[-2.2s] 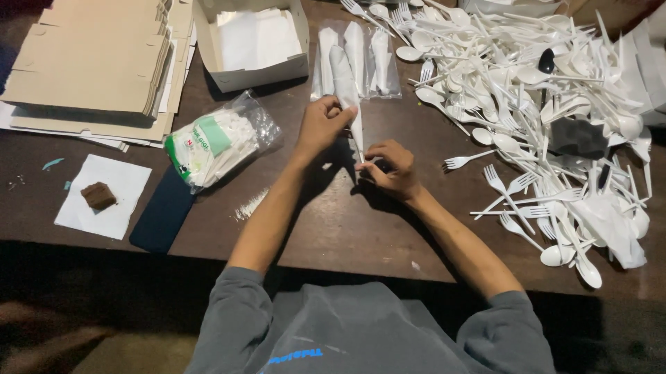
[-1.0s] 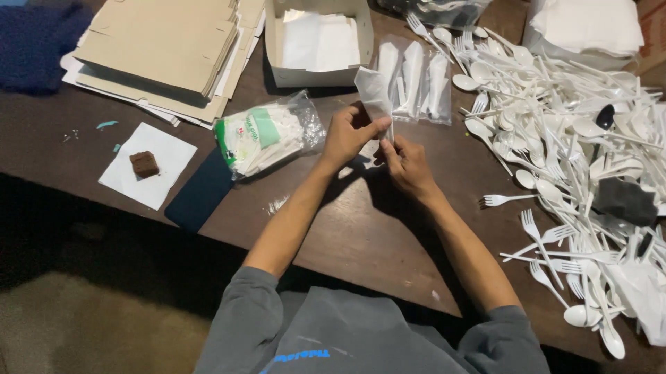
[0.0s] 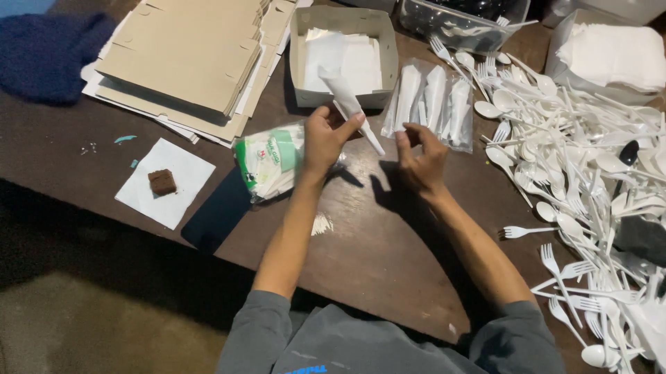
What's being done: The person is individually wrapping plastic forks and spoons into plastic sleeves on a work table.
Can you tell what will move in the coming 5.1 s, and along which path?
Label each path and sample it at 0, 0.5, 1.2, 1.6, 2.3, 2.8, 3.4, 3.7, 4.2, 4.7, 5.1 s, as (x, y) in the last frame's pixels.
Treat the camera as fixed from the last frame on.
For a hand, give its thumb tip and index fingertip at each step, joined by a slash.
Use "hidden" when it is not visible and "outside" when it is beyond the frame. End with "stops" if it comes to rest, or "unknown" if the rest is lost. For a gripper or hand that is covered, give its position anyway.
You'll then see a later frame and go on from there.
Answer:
napkin-wrapped cutlery bundle: (349, 106) (295, 85) (292, 81) (353, 100) (414, 183) (415, 178) (423, 171) (433, 169) (454, 165) (451, 161) (448, 164)
clear plastic sleeve: hidden (329, 81) (326, 53) (421, 82) (444, 207) (441, 241) (448, 236) (447, 223) (448, 215) (439, 215) (450, 211)
left hand: (363, 115)/(350, 108) (312, 92)/(305, 88) (307, 86)/(300, 85) (365, 108)/(356, 105) (418, 192)/(412, 170) (417, 189)/(404, 162) (427, 183)/(408, 153) (440, 183)/(418, 148) (456, 183)/(441, 145) (455, 177)/(439, 142) (448, 182)/(431, 141)
right hand: (396, 132)/(399, 126) (334, 89)/(328, 76) (333, 53)/(331, 58) (453, 94)/(441, 89) (444, 216)/(451, 205) (438, 200)/(458, 191) (452, 195)/(471, 165) (455, 186)/(490, 160) (470, 187)/(507, 170) (470, 184)/(490, 171) (478, 184)/(480, 181)

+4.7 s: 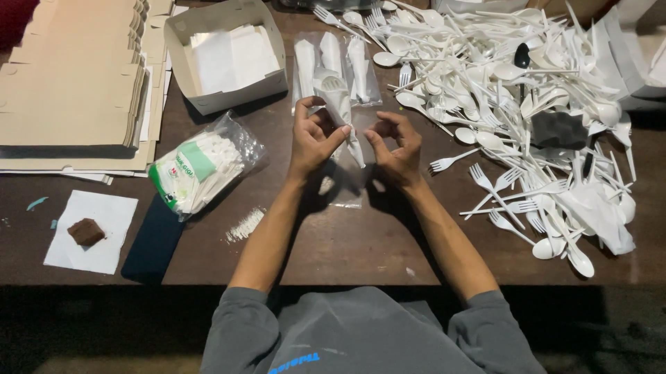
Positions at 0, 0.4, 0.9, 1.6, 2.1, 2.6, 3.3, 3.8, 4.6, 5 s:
napkin-wrapped cutlery bundle: (340, 114) (338, 117) (323, 78) (342, 79) (351, 89) (353, 97) (356, 124) (359, 137) (352, 114) (362, 98)
clear plastic sleeve: (349, 169) (357, 162) (355, 149) (353, 150) (357, 152) (360, 151) (357, 151) (360, 153) (352, 124) (363, 110)
left hand: (349, 128)/(323, 100) (344, 135)/(315, 101) (334, 95)/(300, 56) (352, 109)/(324, 58) (357, 112)/(341, 72) (363, 106)/(352, 80) (361, 109)/(357, 90) (365, 106)/(364, 98) (351, 90)/(342, 69) (349, 84)/(348, 76)
right hand: (366, 131)/(378, 111) (376, 127)/(373, 124) (367, 135)/(365, 130) (362, 127)/(360, 125) (358, 123)/(381, 87) (358, 124)/(390, 83) (360, 118)/(401, 79) (363, 113)/(406, 74) (379, 90)/(403, 57) (378, 77)/(400, 41)

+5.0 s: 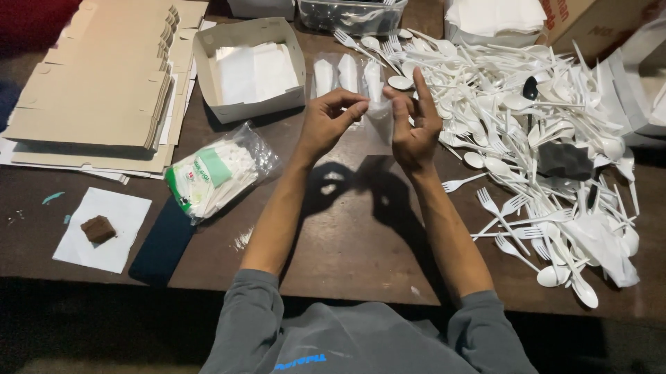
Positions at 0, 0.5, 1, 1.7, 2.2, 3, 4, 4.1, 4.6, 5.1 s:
napkin-wrapped cutlery bundle: (379, 117) (367, 144) (268, 138) (183, 162) (191, 163) (192, 165) (334, 104) (374, 98) (401, 128) (398, 131)
clear plastic sleeve: (379, 129) (366, 155) (268, 145) (188, 165) (194, 166) (194, 169) (333, 111) (371, 105) (396, 132) (393, 135)
paper-wrapped toothpick: hidden hidden hidden hidden (231, 141) (246, 140) (396, 76) (445, 69) (461, 84) (422, 98)
left hand: (367, 104)/(366, 96) (360, 102)/(362, 91) (274, 132)/(269, 120) (183, 146)/(177, 141) (188, 149)/(183, 145) (193, 150)/(187, 149) (341, 103)/(340, 89) (380, 100)/(380, 86) (412, 121)/(416, 114) (413, 128)/(414, 124)
right hand: (395, 98)/(419, 66) (386, 113)/(400, 88) (315, 109)/(313, 98) (235, 143)/(243, 136) (243, 144)/(253, 138) (259, 139)/(255, 136) (423, 72)/(417, 69) (478, 68)/(472, 62) (498, 83)/(490, 74) (438, 93)/(443, 75)

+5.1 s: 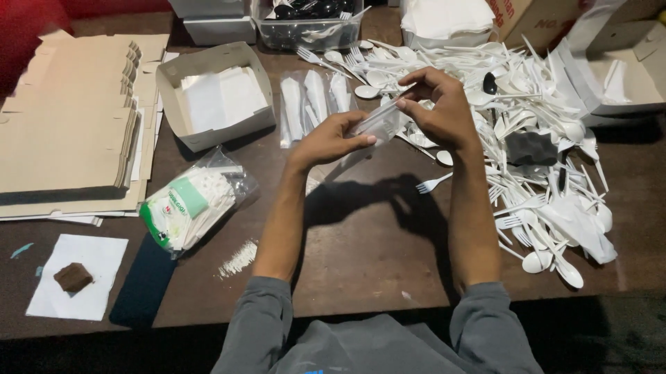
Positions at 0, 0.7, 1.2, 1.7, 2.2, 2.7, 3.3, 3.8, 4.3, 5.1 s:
napkin-wrapped cutlery bundle: (364, 143) (365, 141) (366, 138) (356, 132) (346, 121) (317, 114) (301, 97) stops
clear plastic sleeve: (360, 149) (362, 145) (363, 141) (355, 136) (345, 126) (318, 121) (302, 102) stops
left hand: (377, 140)/(379, 135) (366, 117)/(378, 121) (370, 119)/(376, 111) (358, 107)/(356, 87) (339, 90)/(332, 75) (295, 89)/(292, 84) (267, 119)/(256, 108) (265, 122)/(253, 115) (206, 123)/(211, 112) (189, 174)/(190, 163)
right hand: (397, 104)/(399, 86) (382, 110)/(379, 108) (373, 106)/(373, 100) (369, 97)/(370, 100) (352, 107)/(355, 109) (323, 154)/(327, 151) (308, 126)/(308, 121) (298, 130)/(306, 124) (255, 155)/(253, 148) (280, 162)/(281, 159)

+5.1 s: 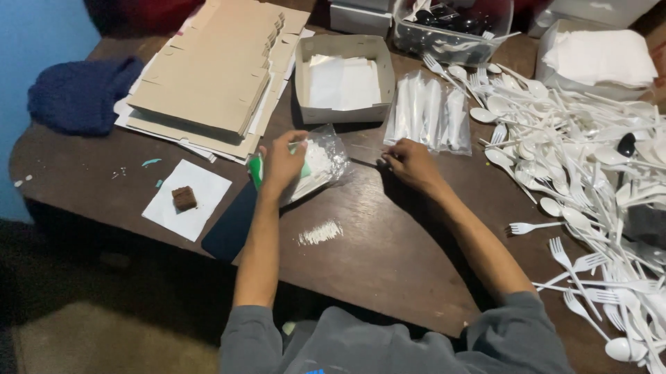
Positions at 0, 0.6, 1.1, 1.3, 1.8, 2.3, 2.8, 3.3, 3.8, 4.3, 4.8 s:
paper-wrapped toothpick: hidden (431, 206) (416, 205) (414, 203) (405, 196) stops
white paper napkin: hidden hidden hidden (362, 83) (353, 82) (354, 81) (359, 81) (369, 65) (481, 117) (436, 211) (439, 214)
left hand: (305, 144)/(308, 135) (439, 206)/(430, 200) (424, 201)/(421, 196) (423, 184)/(415, 184) (388, 164)/(385, 154) (388, 159)/(389, 152) (388, 160)/(388, 153) (389, 163)/(388, 154) (407, 175)/(392, 156) (402, 180)/(394, 163) (402, 182)/(395, 167)
right hand: (384, 158)/(385, 156) (448, 209)/(437, 202) (442, 192)/(436, 186) (434, 159)/(429, 154) (355, 96)/(358, 78) (365, 86)/(367, 54) (367, 78)/(371, 75) (379, 47)/(387, 33) (517, 114)/(525, 103) (471, 213)/(476, 209) (463, 216)/(476, 212)

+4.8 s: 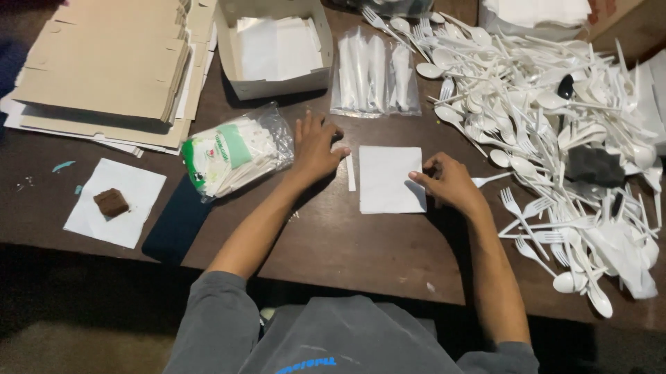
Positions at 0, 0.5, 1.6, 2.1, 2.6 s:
clear plastic sleeve: hidden hidden (305, 19) (373, 125) (392, 127)
left hand: (350, 152)/(341, 137) (332, 141)/(328, 129) (326, 140)/(334, 123) (334, 148)/(335, 115) (360, 136)/(358, 129)
right hand: (412, 179)/(425, 173) (310, 58)/(320, 57) (342, 7)/outside (409, 115)/(416, 110) (479, 156)/(472, 143)

